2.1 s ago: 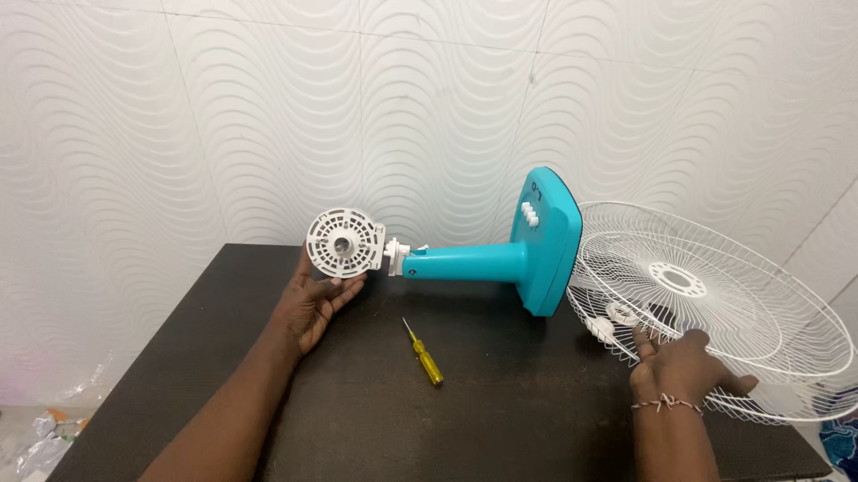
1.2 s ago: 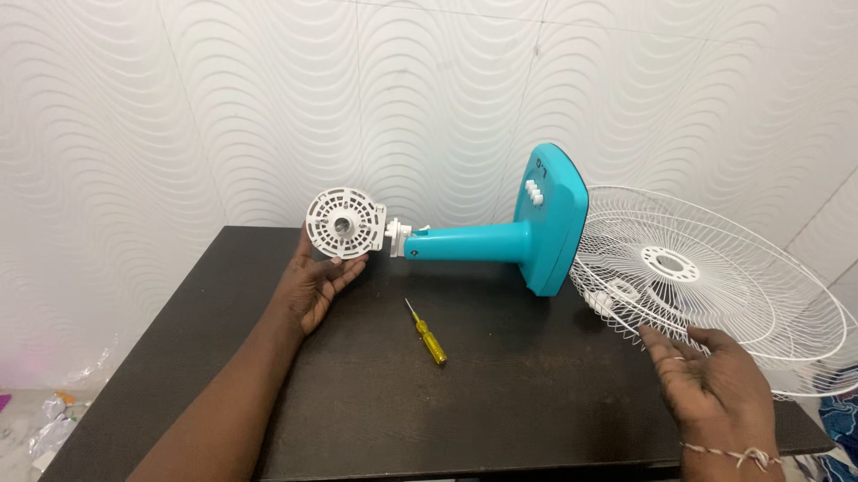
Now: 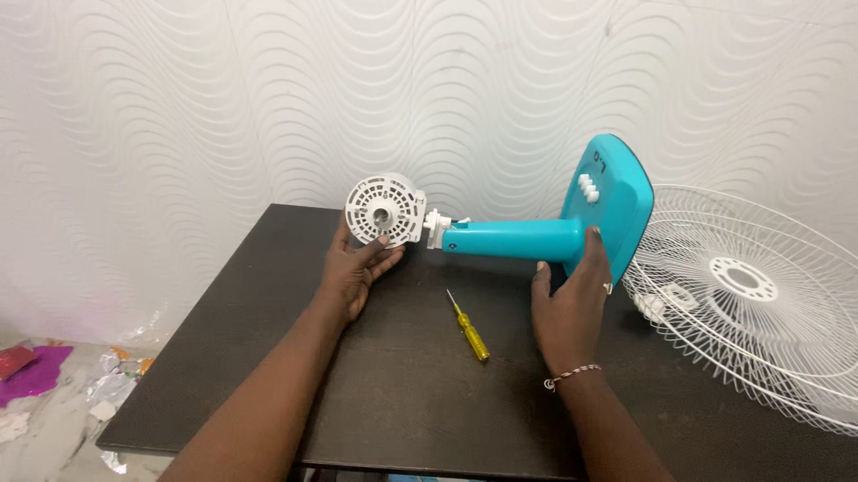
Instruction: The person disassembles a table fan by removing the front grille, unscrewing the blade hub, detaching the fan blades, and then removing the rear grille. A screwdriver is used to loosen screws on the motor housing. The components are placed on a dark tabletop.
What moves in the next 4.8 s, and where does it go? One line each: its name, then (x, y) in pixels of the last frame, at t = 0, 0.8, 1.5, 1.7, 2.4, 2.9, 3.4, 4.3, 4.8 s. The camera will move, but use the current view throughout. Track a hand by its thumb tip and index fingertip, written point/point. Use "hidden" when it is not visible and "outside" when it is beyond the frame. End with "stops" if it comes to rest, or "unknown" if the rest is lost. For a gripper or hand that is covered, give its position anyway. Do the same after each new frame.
yellow-handled screwdriver: (469, 328) (468, 324) (461, 305) (467, 294) (414, 254) (410, 261) (389, 263) (386, 254) (386, 251)
left hand: (388, 240)/(350, 209) (404, 252)/(346, 219) (395, 258)/(349, 241) (382, 265)/(354, 211) (397, 259)/(375, 194) (395, 257)/(375, 194) (391, 257)/(374, 197) stops
right hand: (540, 268)/(596, 231) (453, 338)/(447, 296) (472, 321)/(456, 306) (478, 314)/(465, 294) (407, 269)/(400, 222) (404, 268)/(401, 235) (394, 272)/(393, 258) (391, 262)/(380, 252) (387, 258)/(372, 251)

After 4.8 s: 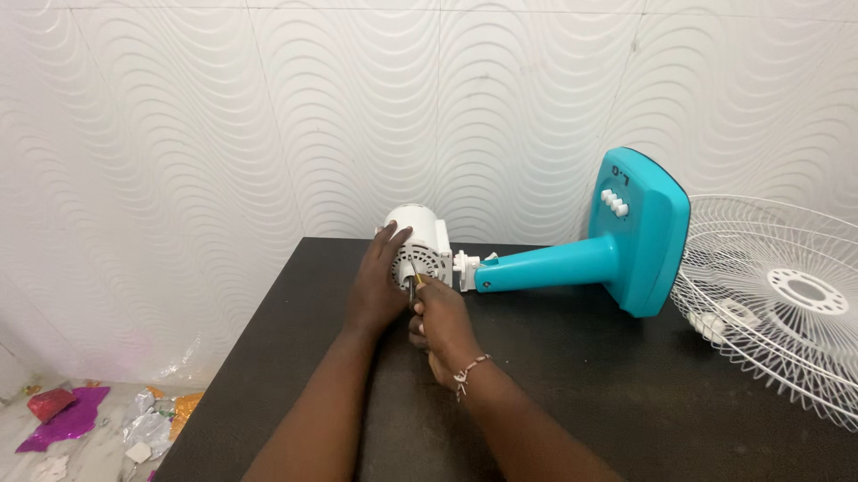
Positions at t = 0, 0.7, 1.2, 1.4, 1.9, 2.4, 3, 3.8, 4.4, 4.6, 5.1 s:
right hand: (421, 288)/(406, 282) (405, 288)/(413, 291) (407, 293)/(424, 264) (408, 285)/(419, 259) (422, 304)/(425, 276) (415, 290)/(423, 274) (416, 292)/(427, 270) (404, 299)/(410, 278) (402, 301)/(406, 287) (409, 298)/(420, 278) (401, 311)/(393, 295)

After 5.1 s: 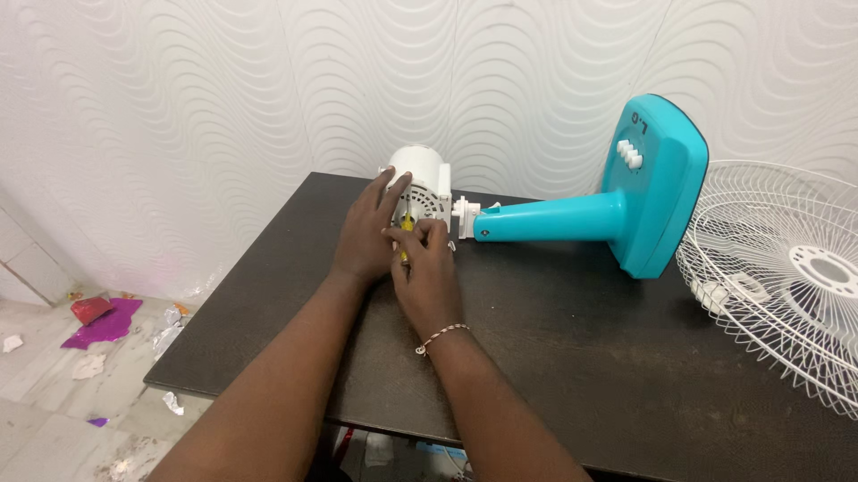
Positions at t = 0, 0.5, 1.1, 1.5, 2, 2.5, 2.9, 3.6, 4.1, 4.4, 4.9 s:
left hand: (424, 229)/(406, 175) (420, 230)/(406, 173) (423, 244)/(401, 179) (420, 241)/(400, 178) (420, 245)/(399, 183) (394, 216)/(388, 192) (401, 216)/(399, 196) stops
right hand: (394, 253)/(388, 236) (396, 245)/(401, 232) (407, 250)/(407, 227) (404, 243)/(412, 228) (400, 243)/(415, 226) (404, 250)/(403, 230) (401, 236)/(405, 227) (403, 254)/(405, 233) (411, 248)/(402, 231) (399, 243)/(401, 229) (407, 250)/(401, 241)

